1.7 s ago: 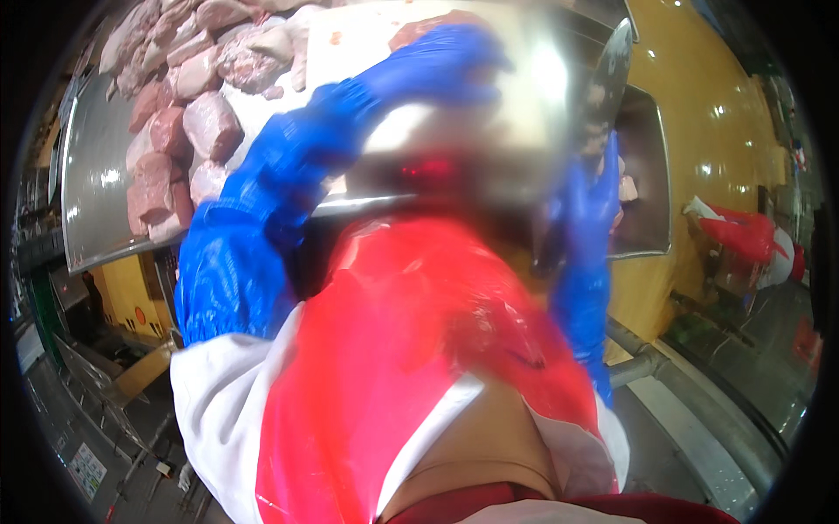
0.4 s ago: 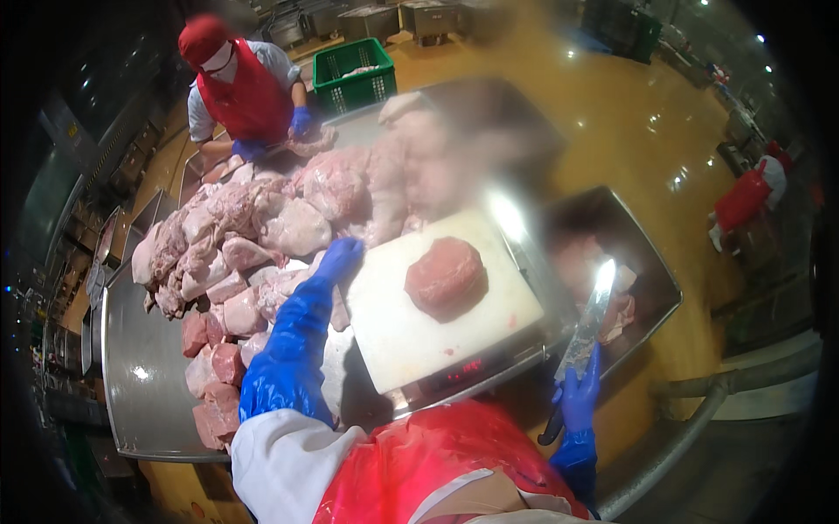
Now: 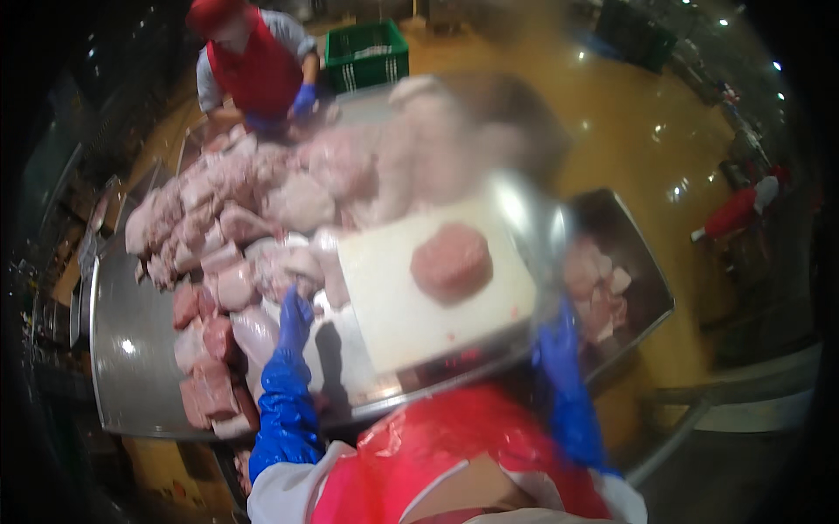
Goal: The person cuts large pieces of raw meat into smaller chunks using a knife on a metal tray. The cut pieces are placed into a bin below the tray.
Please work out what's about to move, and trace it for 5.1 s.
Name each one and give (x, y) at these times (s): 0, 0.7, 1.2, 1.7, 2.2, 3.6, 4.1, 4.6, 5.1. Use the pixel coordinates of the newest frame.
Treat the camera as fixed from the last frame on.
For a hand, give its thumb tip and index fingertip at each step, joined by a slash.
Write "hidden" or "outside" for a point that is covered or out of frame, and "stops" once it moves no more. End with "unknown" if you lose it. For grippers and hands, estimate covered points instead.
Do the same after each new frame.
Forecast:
large knife with black handle: (553, 275) (595, 258) (603, 252) (557, 242) (433, 245) (538, 256) (487, 220) (480, 188) (488, 224)
rounded pink chunk of meat: (451, 262) (451, 262) (451, 262) (451, 262) (451, 262) (427, 299) (459, 302) (446, 287) (430, 275)
left hand: (295, 284)/(297, 303) (510, 320)/(491, 286) (470, 331)/(475, 305) (299, 385)/(302, 386) outside (398, 291)/(392, 290) (415, 292)/(402, 277) (417, 314)/(391, 297) (422, 275)/(402, 252)
right hand: (542, 330)/(562, 297) (597, 289)/(601, 261) (606, 290)/(611, 263) (568, 285)/(572, 253) (442, 272)/(440, 229) (542, 304)/(551, 265) (482, 251)/(495, 215) (471, 215)/(473, 192) (474, 280)/(488, 241)

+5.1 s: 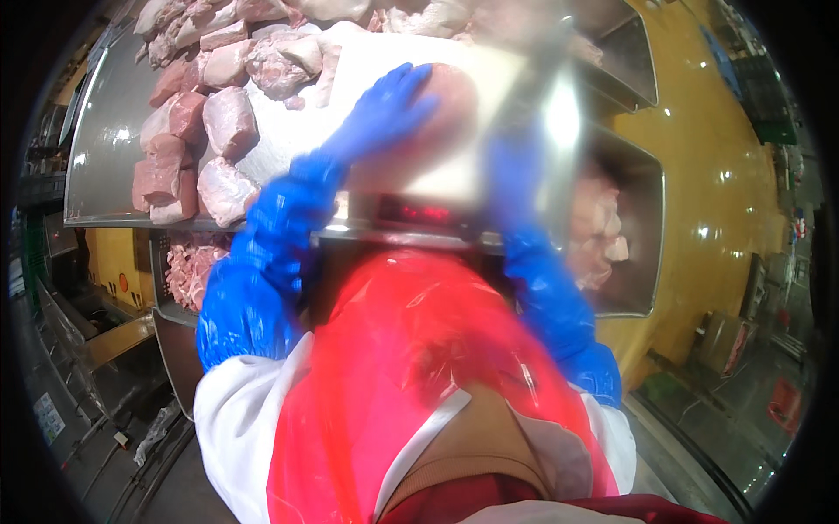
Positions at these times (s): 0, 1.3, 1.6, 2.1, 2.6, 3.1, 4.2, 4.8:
large knife with black handle: (535, 92) (465, 175) (511, 143) (463, 170) (380, 91) (498, 184) (475, 92) (461, 172)
left hand: (431, 103)/(421, 72) (404, 143)/(399, 134) (413, 143)/(410, 134) (371, 150)/(363, 148) (395, 158)/(390, 149) (338, 120)/(326, 118) (402, 138)/(395, 124) (402, 149)/(396, 143)
right hand: (485, 138)/(524, 110) (511, 226)/(498, 184) (555, 212)/(552, 169) (526, 219)/(495, 182) (430, 154)/(409, 106) (559, 228)/(516, 190) (498, 174)/(505, 123) (514, 226)/(481, 178)

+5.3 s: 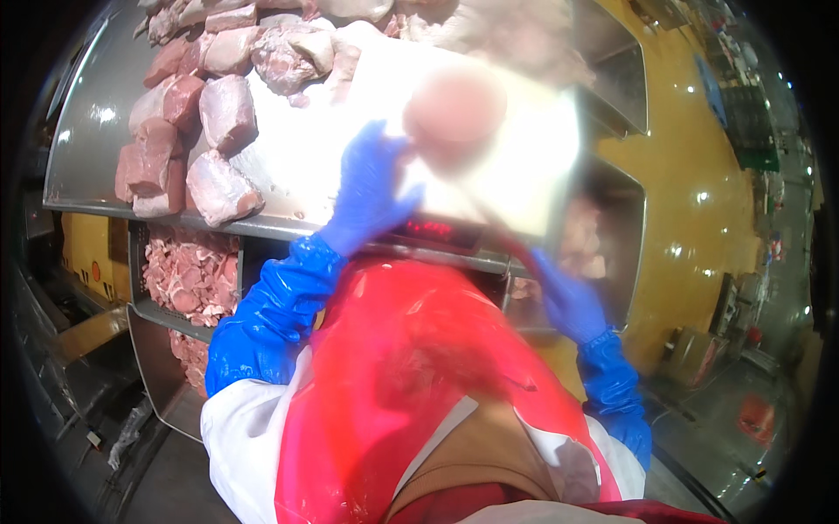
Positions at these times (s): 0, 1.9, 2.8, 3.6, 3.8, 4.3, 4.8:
large knife with black handle: (496, 223) (532, 78) (509, 181) (467, 168) (505, 198) (571, 196) (620, 196)
rounded pink chunk of meat: (455, 113) (465, 124) (470, 129) (470, 129) (470, 129) (563, 183) hidden
left hand: (410, 172)/(404, 140) (422, 102)/(414, 83) (430, 166)/(424, 158) (283, 188)/(280, 190) (254, 239)/(251, 245) (537, 161)/(542, 157) (221, 213)/(213, 203)
right hand: (545, 281)/(535, 242) (508, 115)/(526, 91) (527, 254)/(537, 213) (487, 234)/(483, 184) (514, 240)/(535, 195) (581, 211)/(573, 205) (617, 193)/(607, 183)

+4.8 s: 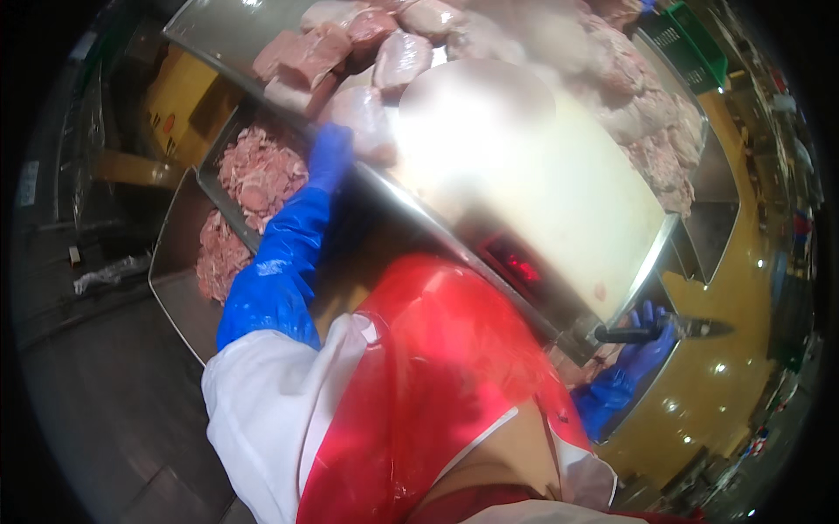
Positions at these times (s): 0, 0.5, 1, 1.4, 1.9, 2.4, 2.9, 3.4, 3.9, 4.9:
large knife with black handle: (671, 329) (652, 221) (649, 243) (645, 212) (575, 244) (610, 166) (586, 305) (609, 239) (671, 180) (578, 241)
oblong pale pink chunk of meat: (359, 123) (356, 114) (510, 142) (595, 204) (603, 209) stops
small meat trimming: hidden hidden hidden hidden hidden hidden (555, 182) (382, 98) hidden hidden
left hand: (349, 145)/(346, 131) (399, 117)/(382, 80) (491, 107)/(500, 118) (596, 179)/(604, 158) (545, 199)/(549, 193) (551, 221)/(554, 208) (543, 189)/(547, 182) (377, 85)/(398, 82) (196, 233)/(186, 237) (515, 208)/(518, 203)
right hand: (671, 324)/(666, 314) (650, 222)/(646, 213) (628, 257)/(619, 242) (609, 231)/(604, 227) (574, 305)/(591, 268) (590, 228)/(619, 199) (606, 378)/(608, 332) (592, 288)/(624, 261) (667, 191)/(686, 175) (575, 300)/(595, 263)

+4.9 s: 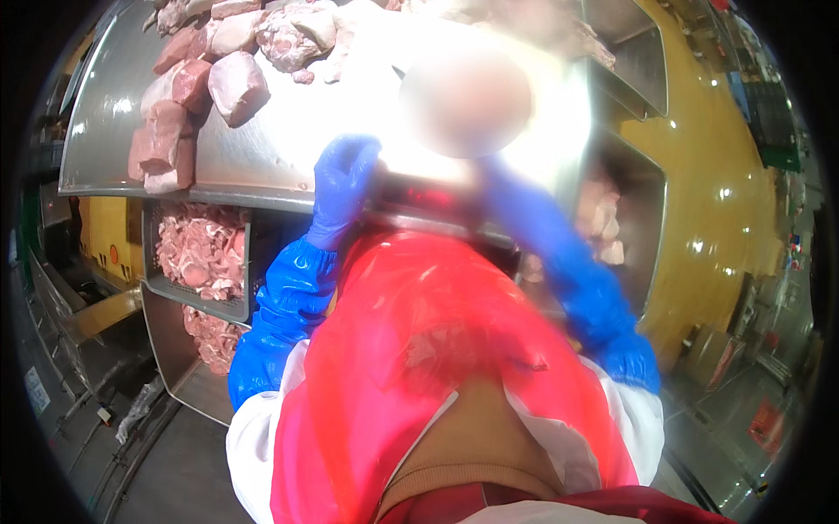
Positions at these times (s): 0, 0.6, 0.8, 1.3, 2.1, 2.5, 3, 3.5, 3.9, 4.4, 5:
large knife with black handle: (459, 138) (463, 121) (489, 177) (476, 126) (534, 108) (399, 67) (479, 121) (463, 172) (458, 108) (329, 109) (448, 63)
oblong pale pink chunk of meat: (475, 105) (475, 105) (475, 105) (475, 105) (440, 105) (434, 100) (434, 100) (434, 100) (434, 100) (434, 100) (411, 102)
small meat trimming: hidden hidden (449, 167) (209, 178) hidden hidden hidden hidden hidden hidden hidden
left hand: (369, 149)/(371, 142) (431, 160)/(432, 150) (435, 164)/(435, 154) (236, 202)/(234, 202) (471, 82)/(473, 56) (380, 186)/(388, 173) (410, 155)/(409, 137) (387, 158)/(382, 147) (202, 218)/(185, 213) (220, 200)/(217, 187) (388, 73)/(395, 58)
right hand: (497, 197)/(489, 148) (525, 195)/(510, 157) (550, 217)/(525, 186) (509, 173)/(496, 124) (498, 146)/(533, 124) (456, 158)/(455, 111) (522, 200)/(518, 151) (518, 237)/(496, 193) (514, 213)/(506, 153) (414, 183)/(375, 127) (433, 109)/(463, 75)

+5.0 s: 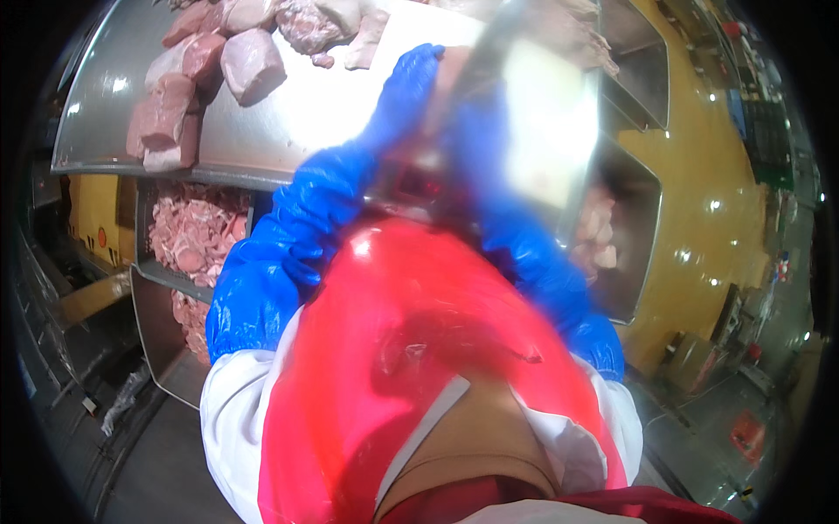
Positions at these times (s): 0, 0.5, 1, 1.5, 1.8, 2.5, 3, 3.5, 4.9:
large knife with black handle: (482, 65) (416, 90) (468, 88) (394, 105) (429, 114) (534, 146) (602, 212) (633, 253) (459, 115)
oblong pale pink chunk of meat: (446, 98) (462, 88) (462, 88) (462, 88) (462, 88) (462, 88) (608, 163) hidden hidden
pink chunk of meat with silvery membrane: (252, 65) (252, 65) (252, 65) (252, 65) (252, 65) (252, 65) (252, 65) (260, 40) (487, 89)
left hand: (424, 66)/(430, 52) (352, 125)/(360, 123) (417, 135)/(418, 127) (405, 170)/(404, 163) (301, 157)/(286, 132) (219, 166)/(211, 158) (569, 158)/(579, 145) (276, 43)/(247, 34) (388, 125)/(394, 113)
right hand: (464, 108)/(494, 79) (475, 155)/(465, 111) (518, 174)/(513, 129) (451, 148)/(426, 108) (493, 185)/(466, 137) (542, 219)/(542, 199) (621, 203)/(613, 194) (627, 248)/(627, 240) (491, 199)/(499, 144)

